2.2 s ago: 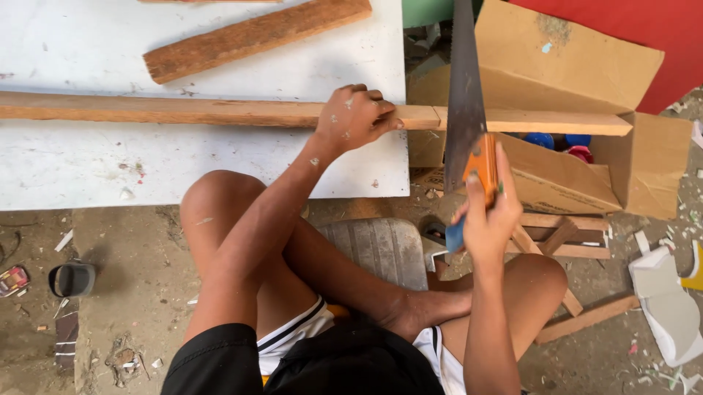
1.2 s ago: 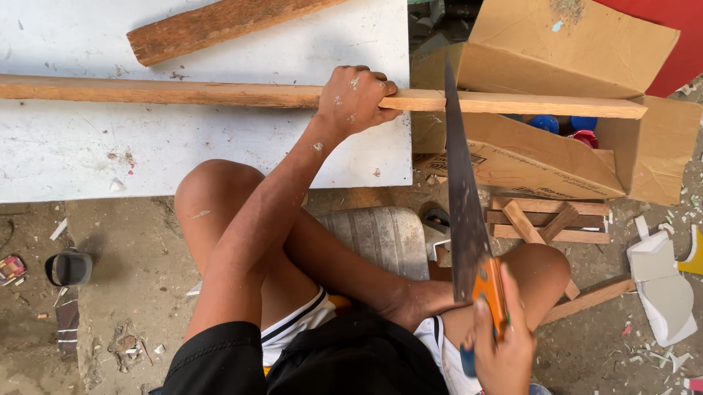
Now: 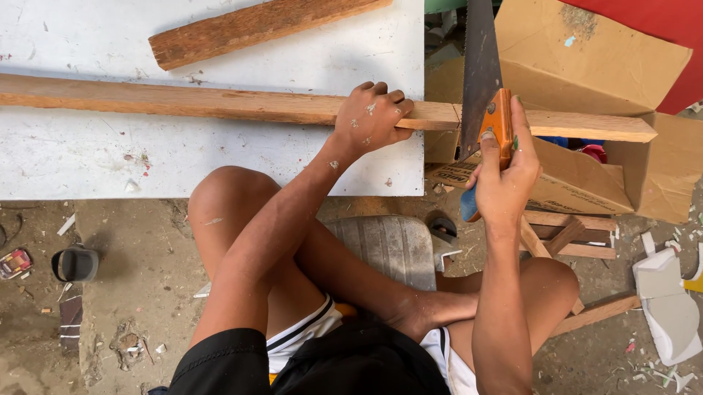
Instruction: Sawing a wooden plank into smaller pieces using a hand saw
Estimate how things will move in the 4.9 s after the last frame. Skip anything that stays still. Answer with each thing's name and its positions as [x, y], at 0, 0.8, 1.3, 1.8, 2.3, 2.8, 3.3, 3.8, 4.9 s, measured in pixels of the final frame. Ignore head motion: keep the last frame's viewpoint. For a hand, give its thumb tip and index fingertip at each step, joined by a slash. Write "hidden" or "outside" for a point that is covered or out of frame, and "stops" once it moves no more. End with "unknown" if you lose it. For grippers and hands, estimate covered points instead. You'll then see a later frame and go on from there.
hand saw with orange and blue handle: [481, 77] [478, 96] [477, 119] [473, 327] [536, 188] [493, 69] [483, 67] [482, 72] [475, 123]
left hand: [407, 125]/[402, 109] [404, 122]/[401, 109] [406, 119]/[394, 105] [410, 112]/[391, 96] [415, 119]/[399, 98] stops
right hand: [492, 136]/[515, 96] [487, 158]/[510, 120] [482, 185]/[505, 146] outside/[537, 363] [554, 292]/[590, 251] [507, 119]/[532, 79] [498, 115]/[520, 77] [497, 124]/[520, 85] [484, 196]/[507, 159]

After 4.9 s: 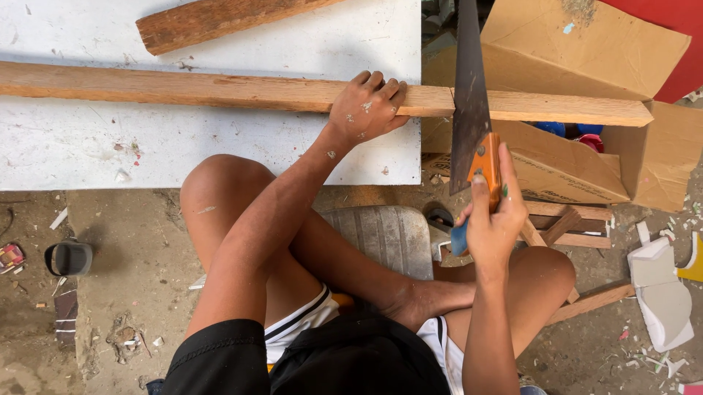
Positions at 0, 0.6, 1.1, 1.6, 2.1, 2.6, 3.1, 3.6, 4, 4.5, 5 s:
hand saw with orange and blue handle: [471, 110] [464, 222] [464, 251] [459, 252] [467, 154] [462, 59] [456, 205] [450, 254] [467, 114] [466, 91] [456, 116]
long light wooden plank: [326, 97] [326, 95] [329, 97] [329, 97] [326, 97] [318, 100] [323, 100] [329, 108] [328, 117] stops
left hand: [406, 112]/[396, 83] [405, 113]/[397, 82] [417, 115]/[397, 85] [414, 109]/[400, 78] [410, 111]/[395, 79] [410, 113]/[391, 82] [408, 114]/[394, 84] [408, 114]/[392, 97] [409, 113]/[397, 102] [405, 97]/[393, 94] [402, 100]/[388, 97]
right hand: [479, 184]/[503, 147] [466, 314]/[495, 280] [468, 371]/[504, 335] [463, 380]/[488, 361] [464, 255]/[499, 227] [472, 115]/[496, 66] [451, 306]/[479, 278] [452, 360]/[455, 355] [454, 183]/[460, 186] [443, 164]/[452, 161] [444, 198]/[449, 197]

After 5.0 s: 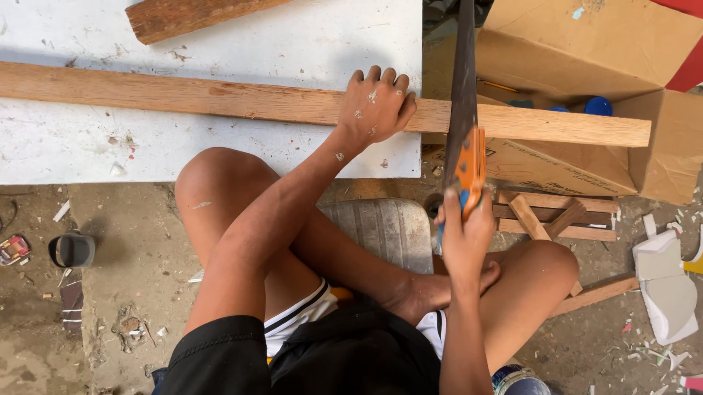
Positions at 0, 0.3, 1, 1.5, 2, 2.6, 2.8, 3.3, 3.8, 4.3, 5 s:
hand saw with orange and blue handle: [464, 110] [449, 213] [465, 108] [465, 85] [445, 238] [440, 234] [439, 233] [439, 231] [439, 231] [442, 233] [454, 234]
long light wooden plank: [328, 108] [329, 103] [325, 99] [321, 103] [329, 102] [334, 103] [337, 101] stops
left hand: [407, 92]/[393, 88] [426, 126]/[404, 89] [420, 125]/[403, 87] [418, 128]/[404, 88] [426, 125]/[407, 81] [423, 125]/[409, 83] [424, 125]/[410, 82] [425, 126]/[410, 82] [430, 129]/[410, 81] [430, 127]/[412, 82] [429, 122]/[413, 77]
right hand: [449, 195]/[455, 193] [439, 314]/[444, 314] [456, 193]/[455, 193] [454, 167]/[455, 171] [437, 335]/[441, 337] [426, 329]/[431, 328] [424, 329]/[430, 328] [424, 327]/[429, 326] [423, 326]/[430, 324] [427, 332]/[430, 329] [449, 339]/[462, 334]

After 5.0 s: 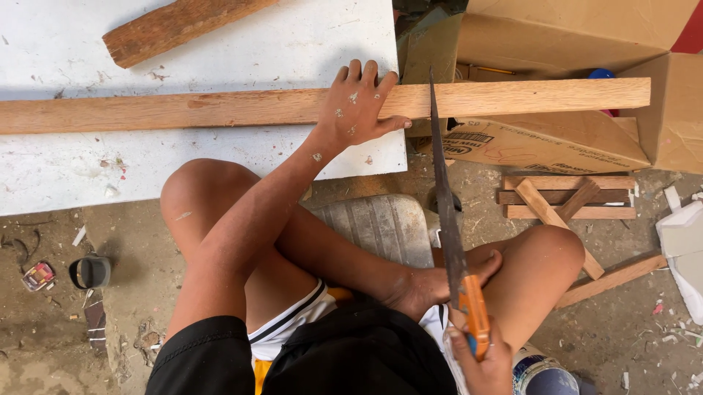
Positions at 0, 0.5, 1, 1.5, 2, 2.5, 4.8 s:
hand saw with orange and blue handle: [449, 228] [488, 222] [449, 232] [462, 243] [517, 222] [476, 237] hidden
long light wooden plank: [319, 105] [310, 108] [309, 105] [310, 104] [307, 107] [304, 104] [666, 147]
left hand: [409, 118]/[387, 76] [408, 118]/[385, 76] [409, 118]/[388, 83] [411, 119]/[390, 82] [412, 119]/[388, 81] [435, 95]/[393, 87] outside
right hand: [453, 335]/[466, 329] [531, 310]/[539, 302] [454, 339]/[477, 308] [480, 356]/[496, 321] [588, 317]/[591, 276] [507, 344]/[526, 304] unknown

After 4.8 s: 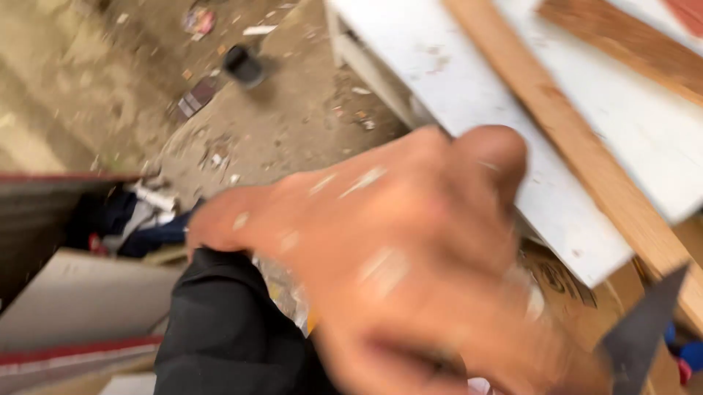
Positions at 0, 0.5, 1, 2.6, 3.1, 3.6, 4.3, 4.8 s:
hand saw with orange and blue handle: hidden [455, 241] [448, 211] [447, 97] [455, 102] [447, 106] [446, 139] [447, 216]
long light wooden plank: [571, 137] [328, 93] [324, 130] [351, 133] [351, 133] [351, 133] [329, 124] [329, 126]
left hand: outside/[557, 374] [427, 92]/[431, 75] [413, 120]/[408, 115] unknown

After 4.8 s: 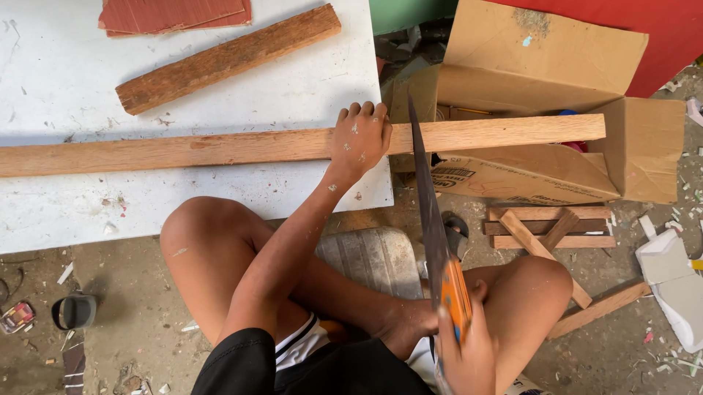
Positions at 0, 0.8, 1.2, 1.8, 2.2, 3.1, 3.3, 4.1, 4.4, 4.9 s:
hand saw with orange and blue handle: [434, 230] [429, 153] [441, 273] [423, 127] [439, 269] [428, 226] [437, 270] [424, 188] [437, 272] [416, 124]
right hand: [444, 313]/[452, 297] [436, 217]/[440, 209] [451, 364]/[463, 345] [423, 193]/[429, 183] [447, 359]/[458, 345] [435, 310]/[446, 297] [447, 368]/[459, 350] [428, 255]/[438, 247] [445, 368]/[454, 354] [419, 185]/[426, 166]

